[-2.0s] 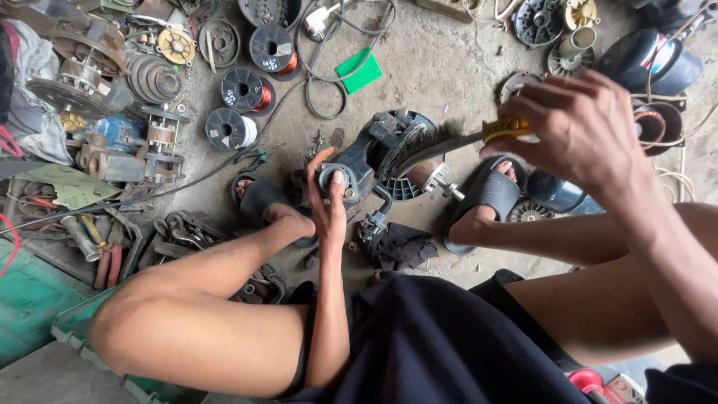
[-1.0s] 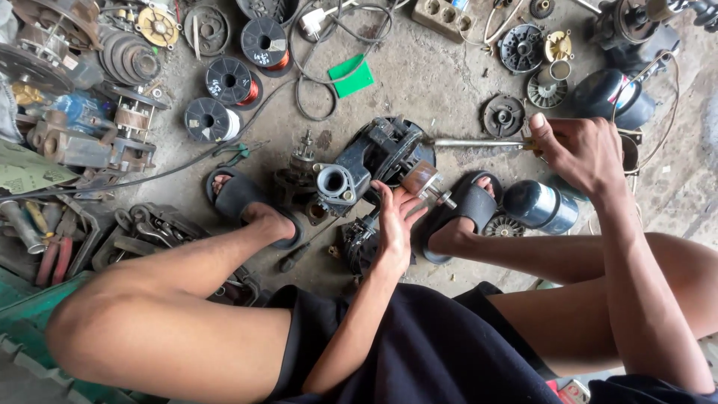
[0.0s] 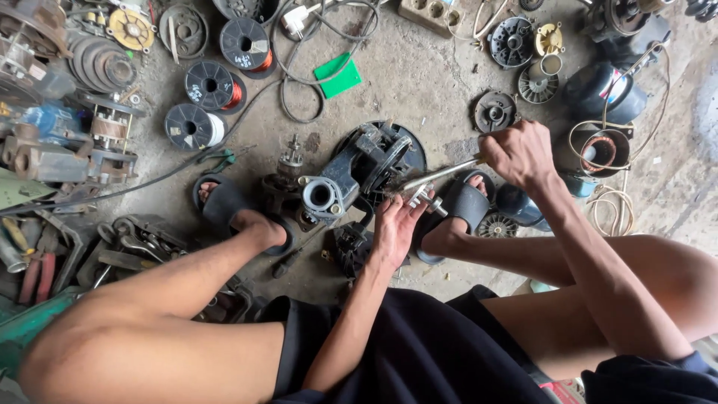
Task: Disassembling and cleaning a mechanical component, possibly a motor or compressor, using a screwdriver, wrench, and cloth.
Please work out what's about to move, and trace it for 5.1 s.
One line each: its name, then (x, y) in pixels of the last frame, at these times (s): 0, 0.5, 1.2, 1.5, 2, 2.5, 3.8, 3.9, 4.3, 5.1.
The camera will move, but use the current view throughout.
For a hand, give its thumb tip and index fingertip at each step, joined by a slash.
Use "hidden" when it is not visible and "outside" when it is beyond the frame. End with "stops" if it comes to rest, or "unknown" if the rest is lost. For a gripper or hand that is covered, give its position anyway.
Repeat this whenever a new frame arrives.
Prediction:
yellow-handled wire brush: (458, 168) (460, 159) (462, 153) (471, 155) (458, 170) (482, 154) (469, 215) (466, 225) stops
dark cloth rag: (361, 252) (361, 252) (361, 252) (361, 252) (361, 252) (387, 250) (497, 215) (456, 212) (526, 291) (515, 402)
pump housing with rotor: (366, 174) (371, 170) (386, 176) (393, 178) (399, 174) (398, 283) stops
left hand: (392, 188)/(408, 182) (398, 188)/(411, 181) (393, 189)/(409, 183) (397, 189)/(407, 188) (405, 195)/(409, 190) (384, 242)/(377, 221) (331, 271)/(406, 214) (342, 247)/(403, 191) (273, 218)/(380, 134) (447, 302)/(477, 261)
right hand: (491, 132)/(497, 156) (492, 136)/(499, 158) (483, 139)/(490, 159) (497, 129)/(501, 158) (484, 142)/(493, 168) (504, 133)/(519, 170) (468, 217)/(464, 202) (430, 250)/(428, 218) (545, 290)/(527, 233) (469, 266)/(458, 259)

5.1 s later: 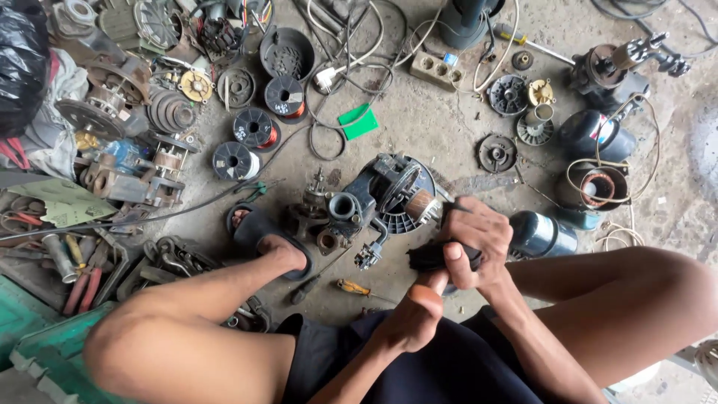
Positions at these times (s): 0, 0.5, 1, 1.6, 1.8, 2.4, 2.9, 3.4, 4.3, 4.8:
dark cloth rag: (443, 251) (418, 220) (484, 182) (482, 176) (368, 198) (440, 245) (407, 235) (397, 243) (427, 190) (418, 183)
left hand: (436, 285)/(468, 261) (454, 329)/(471, 260) (313, 252)/(419, 215) (343, 254)/(451, 221) (355, 215)/(401, 199) (436, 246)/(425, 194) (416, 241)/(409, 225) (399, 251)/(380, 218) (395, 255)/(374, 252) (384, 228)/(383, 239)
right hand: (449, 241)/(444, 246) (488, 167)/(457, 199) (525, 230)/(499, 195) (529, 173)/(491, 162) (393, 252)/(371, 207) (441, 265)/(438, 217) (420, 248)/(430, 216) (404, 267)/(417, 221) (411, 203)/(430, 170) (420, 219)/(432, 215)

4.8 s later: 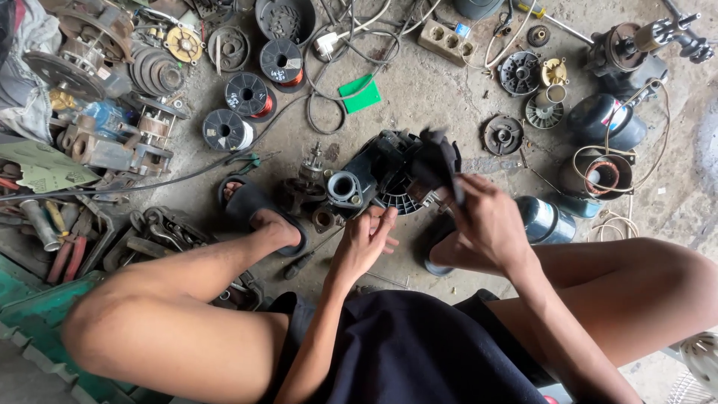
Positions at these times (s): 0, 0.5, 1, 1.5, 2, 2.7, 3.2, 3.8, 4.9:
dark cloth rag: (435, 166) (413, 178) (420, 184) (407, 184) (415, 186) (413, 193) (408, 188) (405, 180) (433, 179)
left hand: (396, 211)/(392, 222) (403, 236)/(408, 249) (441, 216)/(450, 224) (451, 202)/(453, 202) (451, 209)/(450, 205) (455, 212)/(464, 207) (452, 213)/(460, 212) (450, 217)/(454, 209) (449, 219)/(458, 220)
right hand: (435, 203)/(446, 200) (404, 204)/(431, 167) (426, 165)/(428, 181) (397, 206)/(428, 179) (409, 174)/(424, 178) (421, 180)/(424, 182) (409, 191)/(430, 183) (411, 204)/(430, 156) (444, 184)/(452, 199)

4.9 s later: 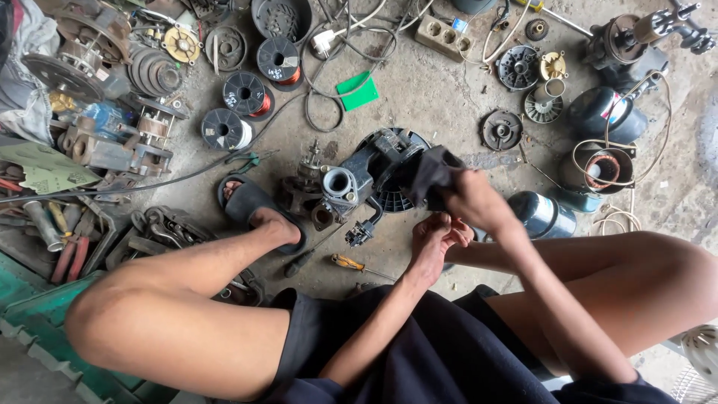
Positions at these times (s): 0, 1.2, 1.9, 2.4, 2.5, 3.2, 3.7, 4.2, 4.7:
dark cloth rag: (431, 177) (429, 163) (442, 158) (448, 153) (437, 164) (445, 155) (443, 164) (439, 163) (438, 168)
left hand: (447, 218)/(456, 219) (411, 196)/(412, 200) (412, 196)/(419, 196) (413, 200)/(414, 198) (414, 193)/(422, 197) (420, 204)/(420, 202) (426, 202)/(425, 201) (416, 189)/(420, 196) (414, 186)/(424, 193)

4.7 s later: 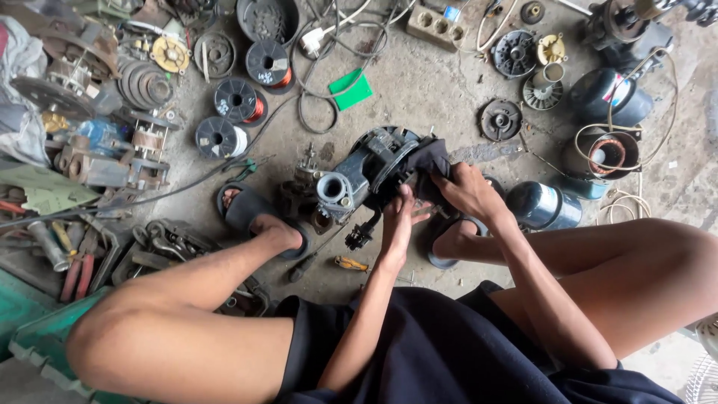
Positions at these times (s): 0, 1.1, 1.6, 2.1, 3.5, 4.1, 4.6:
yellow-handled wire brush: hidden (460, 177) (460, 177) (453, 170) (469, 165) (470, 158) (472, 158)
dark cloth rag: (426, 163) (484, 139) (423, 252) (408, 242) stops
left hand: (403, 183)/(415, 188) (391, 192)/(409, 198) (425, 269)/(416, 250) (416, 190)/(422, 203) (400, 197)/(413, 202) (402, 194)/(412, 198) (405, 192)/(419, 194)
right hand: (428, 178)/(452, 198) (495, 159)/(509, 179) (442, 276)/(456, 248) (456, 192)/(481, 176) (495, 165)/(499, 157) (502, 157)/(509, 155) (496, 153)/(518, 153)

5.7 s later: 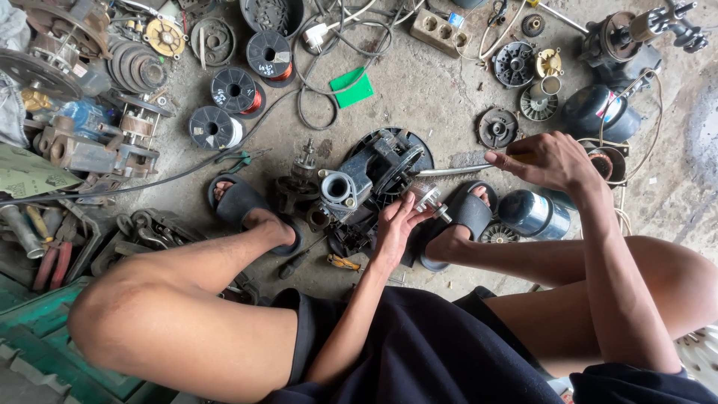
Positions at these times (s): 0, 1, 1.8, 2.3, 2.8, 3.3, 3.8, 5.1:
left hand: (412, 198)/(424, 198) (410, 193)/(420, 191) (408, 198)/(415, 201) (410, 201)/(413, 206) (416, 195)/(422, 197) (414, 197)/(419, 202) (410, 196)/(416, 201) (407, 197)/(412, 209)
right hand: (492, 162)/(515, 170) (492, 157)/(501, 169) (498, 148)/(512, 165) (487, 151)/(504, 167) (490, 155)/(509, 170) (491, 152)/(506, 168) (486, 154)/(504, 169) (480, 161)/(490, 175)

